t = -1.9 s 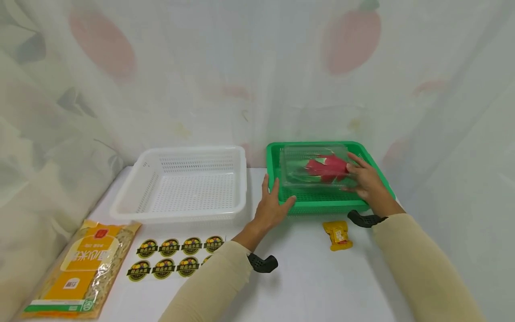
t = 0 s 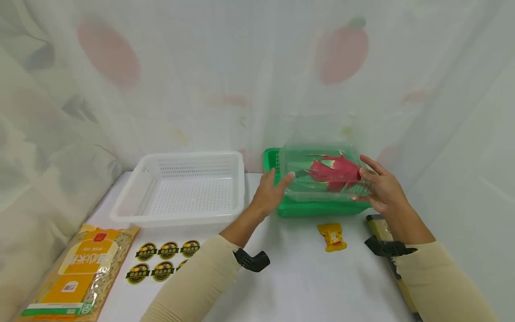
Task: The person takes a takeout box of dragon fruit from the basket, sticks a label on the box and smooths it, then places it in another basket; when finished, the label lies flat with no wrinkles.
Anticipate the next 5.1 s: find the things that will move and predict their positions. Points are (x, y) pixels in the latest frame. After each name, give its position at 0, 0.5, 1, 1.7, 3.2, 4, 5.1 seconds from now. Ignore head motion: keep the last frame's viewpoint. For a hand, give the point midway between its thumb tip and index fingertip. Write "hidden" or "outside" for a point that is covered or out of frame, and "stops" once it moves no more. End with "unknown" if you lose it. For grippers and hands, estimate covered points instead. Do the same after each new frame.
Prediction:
clear plastic box of dragon fruit: (322, 171) (315, 178) (309, 185) (298, 203) (283, 243) (282, 247) (282, 248)
left hand: (277, 170) (275, 174) (267, 181) (256, 206) (244, 247) (243, 253) (229, 247)
right hand: (357, 161) (352, 168) (346, 177) (334, 197) (318, 241) stops

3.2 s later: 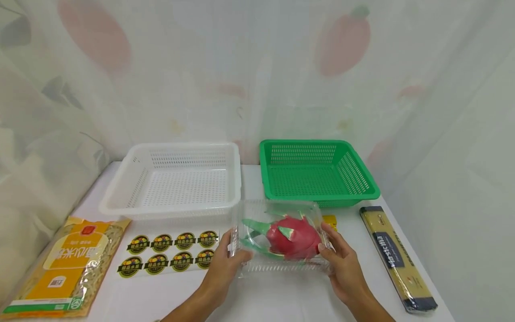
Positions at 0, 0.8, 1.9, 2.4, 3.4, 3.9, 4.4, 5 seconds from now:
left hand: (240, 241) (239, 247) (225, 241) (208, 236) (159, 229) (145, 232) (130, 235) (120, 239)

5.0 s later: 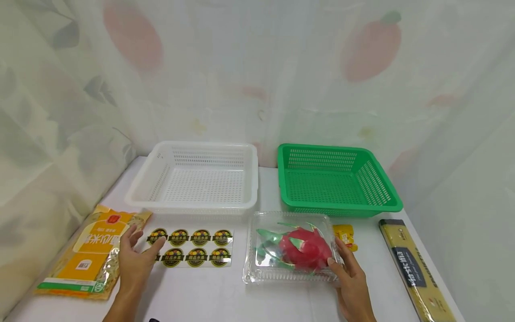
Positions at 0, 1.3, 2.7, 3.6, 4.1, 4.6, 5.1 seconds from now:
round black and gold label: (157, 237) (157, 237) (157, 236) (153, 235) (152, 238) (149, 240) (147, 242)
right hand: (327, 247) (328, 246) (328, 246) (330, 246) (341, 241) (336, 215) (284, 195)

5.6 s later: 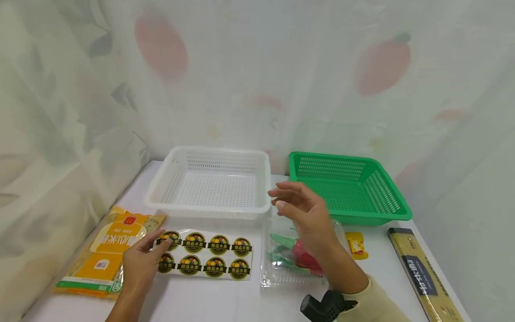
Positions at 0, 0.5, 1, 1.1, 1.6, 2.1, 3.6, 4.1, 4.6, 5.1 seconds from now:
left hand: (160, 234) (159, 234) (160, 234) (159, 234) (158, 235) (160, 234) (161, 234) (158, 236) (149, 233) (157, 236)
right hand: (272, 196) (247, 198) (222, 200) (217, 202) (197, 207) (181, 218) (169, 231) (166, 233) (165, 229) (174, 226)

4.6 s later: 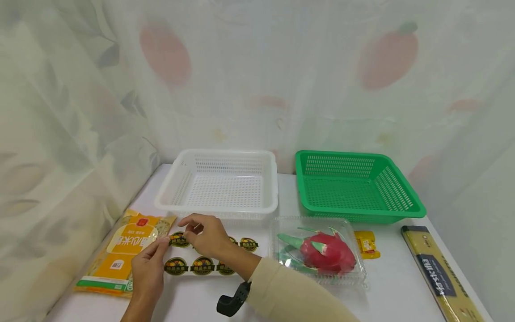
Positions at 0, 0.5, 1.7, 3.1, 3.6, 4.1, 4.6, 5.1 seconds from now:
round black and gold label: (180, 240) (186, 240) (221, 239) (257, 238) (262, 239) (267, 241) (275, 236) (285, 234)
left hand: (159, 236) (167, 238) (167, 236) (214, 228) (233, 233) (253, 241) (262, 238) (274, 237)
right hand: (173, 232) (182, 229) (216, 223) (254, 222) (261, 224) (264, 226) (277, 230) (284, 234)

